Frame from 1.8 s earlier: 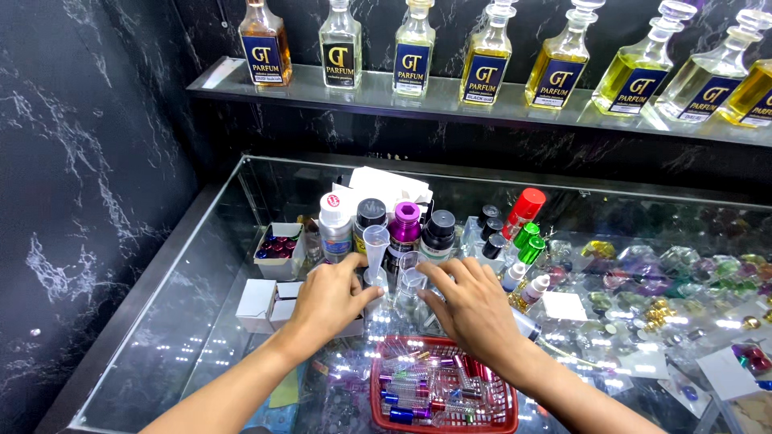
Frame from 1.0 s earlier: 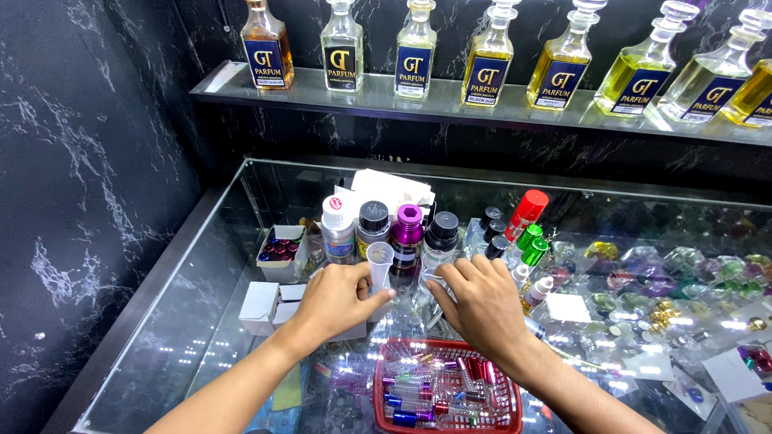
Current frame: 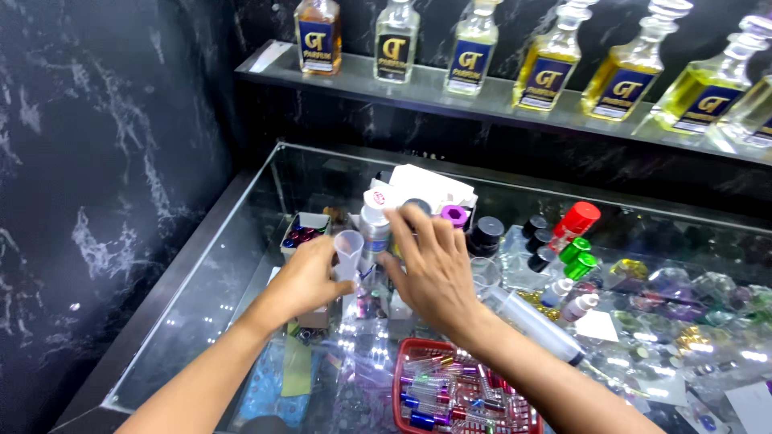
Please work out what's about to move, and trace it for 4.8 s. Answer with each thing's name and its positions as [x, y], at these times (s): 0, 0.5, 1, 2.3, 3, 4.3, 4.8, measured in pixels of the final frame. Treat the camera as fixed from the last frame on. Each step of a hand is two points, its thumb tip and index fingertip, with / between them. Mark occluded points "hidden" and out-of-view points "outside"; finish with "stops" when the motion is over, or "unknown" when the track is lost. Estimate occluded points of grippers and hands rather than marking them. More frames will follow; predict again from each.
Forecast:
clear plastic measuring cylinder: [347, 257] [357, 254] [383, 279] [377, 298] stops
silver aluminium bottle with blue label: [375, 229] [370, 253] [407, 284] [411, 307] [408, 303] stops
white screw cap with red logo: [378, 199] [387, 237] [416, 259] [419, 282] stops
left hand: [356, 288]/[348, 259] [371, 279]/[378, 224] [380, 311]/[403, 267] [412, 343]/[417, 277] [412, 338]/[408, 313] [411, 337]/[414, 300] [412, 336]/[412, 300]
right hand: [385, 253]/[388, 213] [380, 255]/[389, 228] [404, 275]/[413, 235] [403, 297]/[415, 268] [403, 297]/[411, 262] [405, 294]/[418, 263] [416, 293]/[407, 255]

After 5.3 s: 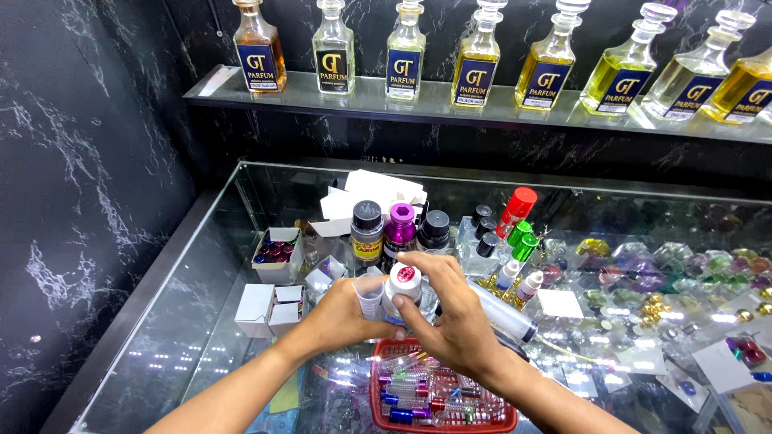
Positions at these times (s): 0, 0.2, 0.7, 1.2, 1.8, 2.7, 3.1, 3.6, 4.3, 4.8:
clear plastic measuring cylinder: [370, 295] [370, 294] [373, 296] [374, 293] [355, 284] [358, 286] [359, 288] [368, 290] [379, 299] [378, 307]
silver aluminium bottle with blue label: [398, 301] [399, 299] [398, 302] [401, 296] [384, 290] [387, 290] [389, 289] [391, 297] [397, 301] [396, 310]
white screw cap with red logo: [405, 277] [404, 276] [405, 279] [420, 270] [418, 289] [417, 306] [417, 306] hidden hidden hidden
small translucent inner bottle plug: hidden hidden hidden hidden [385, 266] [391, 269] [397, 269] [412, 284] [429, 288] hidden
left hand: [405, 337]/[406, 302] [405, 334]/[409, 290] [410, 344]/[411, 294] [410, 336]/[412, 285] [393, 321]/[396, 274] [401, 319]/[404, 266] [405, 323]/[409, 269] [405, 332]/[406, 275] [407, 335]/[410, 284] [406, 341]/[412, 295]
right hand: [398, 298]/[399, 258] [404, 296]/[395, 260] [397, 298]/[396, 257] [423, 289]/[426, 244] [422, 307]/[425, 302] [440, 284]/[431, 267] [440, 278]/[442, 265] [404, 303]/[404, 268] [406, 275]/[422, 274] [412, 281]/[431, 293]

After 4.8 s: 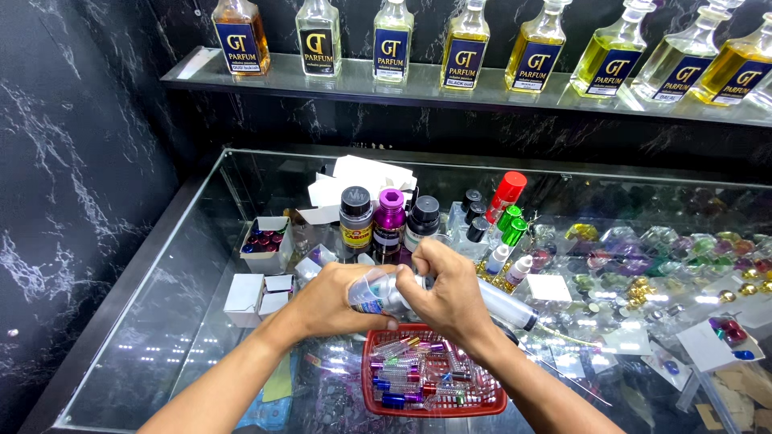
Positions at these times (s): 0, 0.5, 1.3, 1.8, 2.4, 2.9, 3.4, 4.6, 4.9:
clear plastic measuring cylinder: [367, 293] [367, 293] [366, 291] [367, 294] [366, 294] [363, 289] [360, 285] [359, 282] [357, 275]
small translucent inner bottle plug: hidden hidden hidden hidden hidden [423, 278] [410, 274] [415, 262] [426, 253]
right hand: [401, 266]/[421, 278] [403, 271]/[425, 288] [401, 266]/[423, 280] [401, 270]/[424, 290] [400, 266]/[423, 281] [402, 270]/[429, 278] [409, 273]/[415, 274] [422, 262]/[411, 271] [435, 251]/[423, 256]

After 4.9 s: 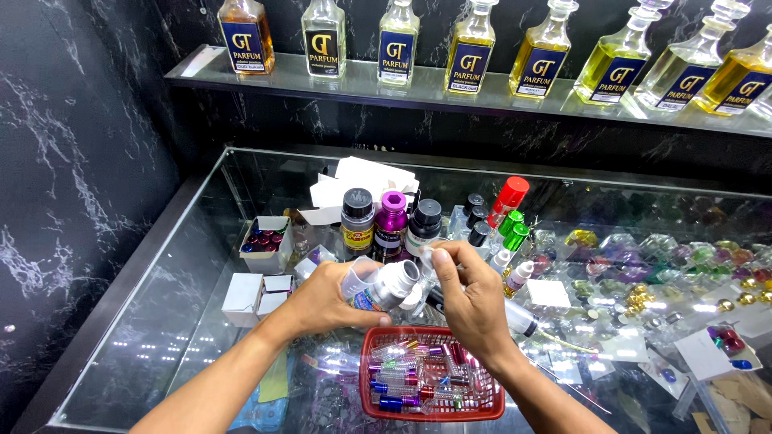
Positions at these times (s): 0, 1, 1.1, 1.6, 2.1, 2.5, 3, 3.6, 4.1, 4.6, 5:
large plastic syringe with long needle: [516, 317] [516, 317] [516, 317] [516, 317] [516, 317] [513, 312] [437, 270] [442, 273] [447, 267] [445, 270] [423, 300]
right hand: [438, 255]/[426, 259] [441, 273]/[438, 260] [441, 272]/[439, 264] [424, 271]/[416, 260] [422, 267]/[419, 245] [442, 278]/[426, 268] [447, 278]/[438, 262] [443, 288]/[442, 261] [448, 269]/[444, 245] [446, 257]/[439, 225] [437, 252]/[436, 237]

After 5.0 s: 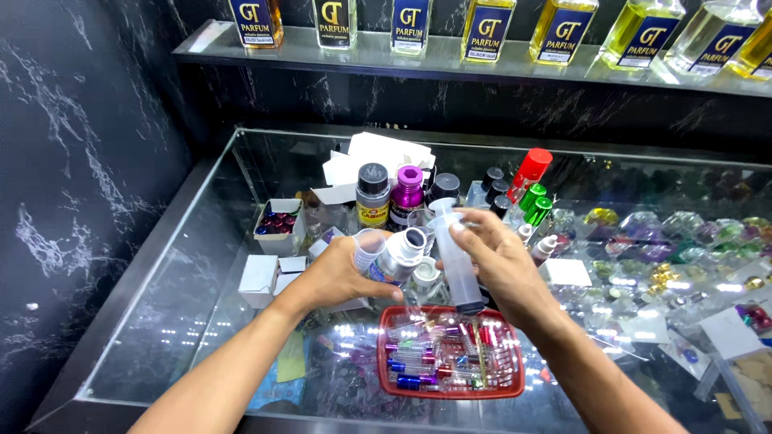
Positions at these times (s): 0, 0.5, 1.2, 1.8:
large plastic syringe with long needle: [457, 262] [458, 256] [460, 241] [469, 240]
left hand: [406, 302]/[408, 246] [408, 301]/[410, 244] [409, 312]/[413, 256] [406, 313]/[412, 264]
right hand: [457, 227]/[455, 213] [459, 220]/[467, 213] [477, 213]/[496, 185] [493, 211]/[505, 187]

